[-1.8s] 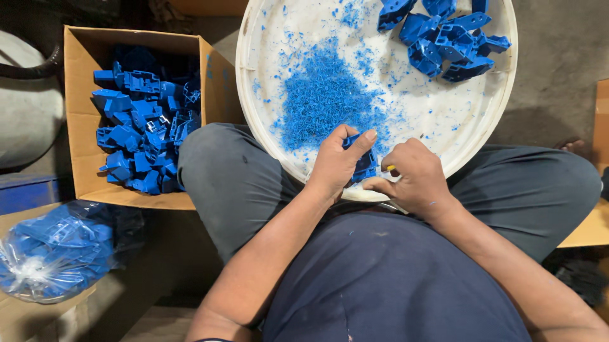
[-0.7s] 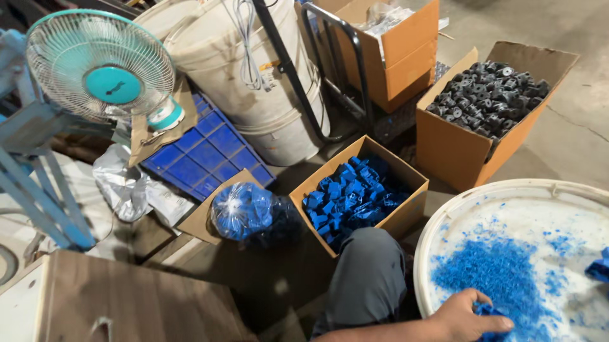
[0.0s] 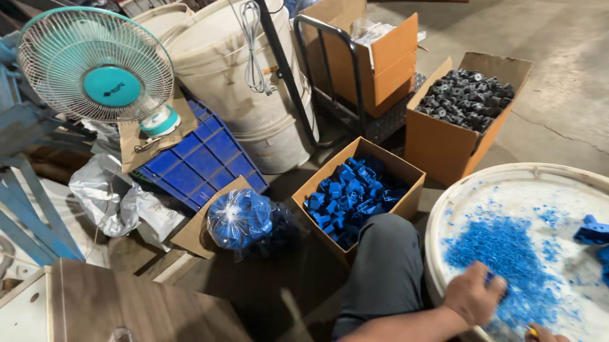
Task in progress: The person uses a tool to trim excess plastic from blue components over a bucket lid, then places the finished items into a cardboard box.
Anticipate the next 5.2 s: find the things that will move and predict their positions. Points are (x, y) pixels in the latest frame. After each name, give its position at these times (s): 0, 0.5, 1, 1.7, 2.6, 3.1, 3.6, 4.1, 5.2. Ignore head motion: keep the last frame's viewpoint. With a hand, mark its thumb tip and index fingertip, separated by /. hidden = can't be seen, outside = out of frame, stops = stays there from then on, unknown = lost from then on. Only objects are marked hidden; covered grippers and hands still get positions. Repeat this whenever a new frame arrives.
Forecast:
blue plastic housing: (495, 283) (514, 305) (495, 253) (460, 263) (448, 256) (449, 259) (464, 290) (566, 341) (517, 324)
yellow utility knife: (534, 332) outside (592, 329) (593, 332) (585, 329) stops
left hand: (501, 282)/(485, 280) (523, 303)/(508, 297) (490, 233)/(490, 239) (461, 244)/(463, 248) (446, 237)/(448, 241) (451, 240)/(450, 242) (476, 275)/(472, 276) (579, 336)/(554, 324) (542, 316)/(532, 308)
right hand: (521, 309)/(524, 302) (532, 333)/(539, 326) (561, 313)/(562, 295) (561, 311)/(563, 294) (511, 304)/(517, 290) (453, 332)/(467, 340) outside outside outside

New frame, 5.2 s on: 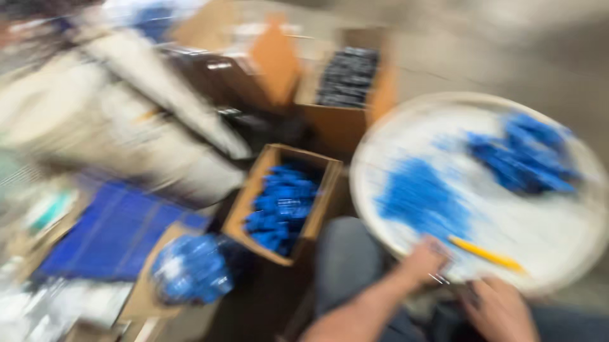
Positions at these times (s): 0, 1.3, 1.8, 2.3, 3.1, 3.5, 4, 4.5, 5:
blue plastic housing: (439, 269) (440, 236) (445, 254) (440, 261) (441, 266) (442, 269) (433, 265) (445, 267) (395, 255)
yellow utility knife: (485, 255) hidden (493, 255) (474, 274) (475, 266) (475, 262) (466, 274) (462, 267) (444, 306)
left hand: (453, 255)/(447, 250) (445, 224)/(441, 234) (450, 237)/(441, 246) (443, 249)/(440, 247) (461, 249)/(466, 241) (441, 251)/(452, 251) (427, 235)/(431, 253) (437, 248)/(433, 253) (389, 238)/(384, 242)

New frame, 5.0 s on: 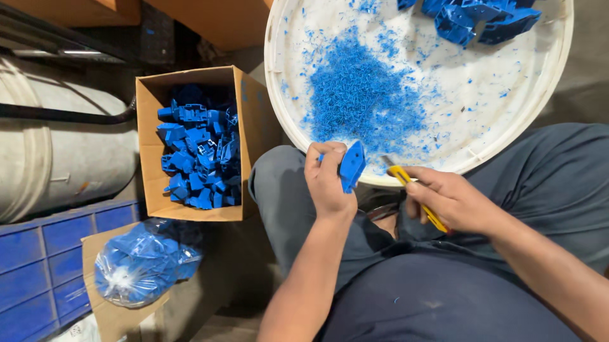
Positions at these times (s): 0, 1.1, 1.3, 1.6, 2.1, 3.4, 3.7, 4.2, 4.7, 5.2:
blue plastic housing: (350, 166) (360, 159) (362, 161) (361, 157) (362, 155) (368, 156) (367, 161) (365, 159) (364, 147) (393, 152)
yellow utility knife: (415, 193) (391, 173) (383, 173) (387, 166) (391, 167) (392, 171) (386, 179) (395, 176) (409, 156) (439, 126)
left hand: (338, 149)/(334, 157) (352, 144)/(347, 151) (351, 143)/(347, 150) (350, 141)/(346, 148) (350, 140)/(347, 146) (361, 139)/(358, 147) (359, 145)/(357, 148) (357, 145)/(353, 150) (353, 136)/(354, 139) (408, 168)/(394, 138)
right hand: (410, 185)/(390, 172) (396, 188)/(385, 167) (400, 187)/(383, 169) (402, 179)/(388, 159) (405, 177)/(399, 164) (403, 183)/(401, 172) (393, 194)/(392, 189) (401, 190)/(396, 179) (405, 171)/(401, 164) (434, 142)/(427, 132)

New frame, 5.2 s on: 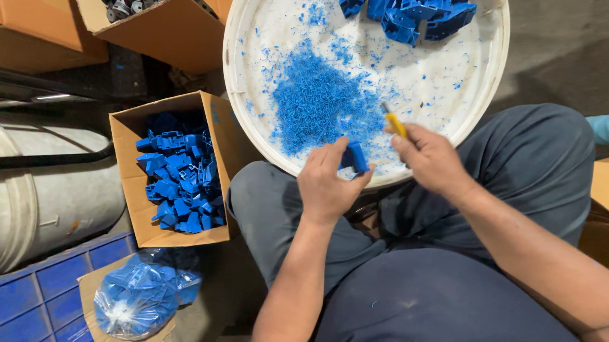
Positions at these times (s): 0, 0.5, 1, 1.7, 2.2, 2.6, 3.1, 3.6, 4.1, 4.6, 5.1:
blue plastic housing: (354, 158) (352, 168) (361, 177) (359, 177) (359, 171) (357, 173) (357, 168) (351, 162) (355, 168) stops
yellow utility knife: (397, 126) (390, 168) (380, 183) (376, 182) (374, 172) (374, 180) (374, 169) (382, 160) (379, 170) (378, 169) (378, 164)
left hand: (370, 172)/(352, 144) (374, 190)/(357, 153) (378, 202)/(368, 165) (377, 200)/(371, 164) (382, 189)/(370, 160) (379, 192)/(368, 163) (387, 178)/(362, 154) (381, 172)/(357, 148) (381, 183)/(364, 153) (380, 183)/(364, 153) (378, 176)/(362, 151)
right hand: (394, 143)/(388, 133) (399, 173)/(387, 161) (388, 188)/(387, 174) (385, 186)/(385, 173) (385, 178)/(382, 166) (384, 184)/(381, 173) (386, 176)/(379, 165) (389, 164)/(386, 166) (387, 173)/(382, 168) (386, 174)/(383, 166) (387, 167)/(383, 162)

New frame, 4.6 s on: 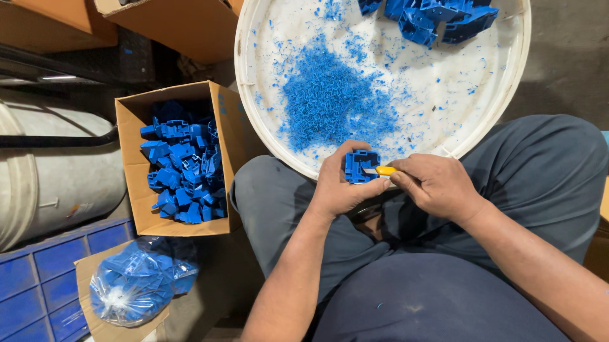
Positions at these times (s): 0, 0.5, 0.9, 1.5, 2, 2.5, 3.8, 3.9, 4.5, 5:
yellow utility knife: (385, 170) (386, 165) (386, 168) (384, 169) (385, 168) (381, 160) (376, 171) (374, 169) (383, 162) (382, 157)
left hand: (387, 184)/(372, 152) (385, 177)/(370, 151) (375, 177)/(366, 150) (375, 179)/(369, 152) (378, 180)/(368, 153) (390, 171)/(367, 150) (388, 176)/(368, 153) (387, 175)/(368, 152) (388, 173)/(369, 149) (391, 171)/(368, 146)
right hand: (393, 176)/(390, 168) (394, 168)/(390, 163) (395, 169)/(396, 173) (391, 170)/(396, 172) (390, 172)/(387, 165) (394, 170)/(385, 152) (387, 171)/(386, 173) (387, 170)/(386, 173) (391, 168)/(388, 161) (388, 166)/(387, 162)

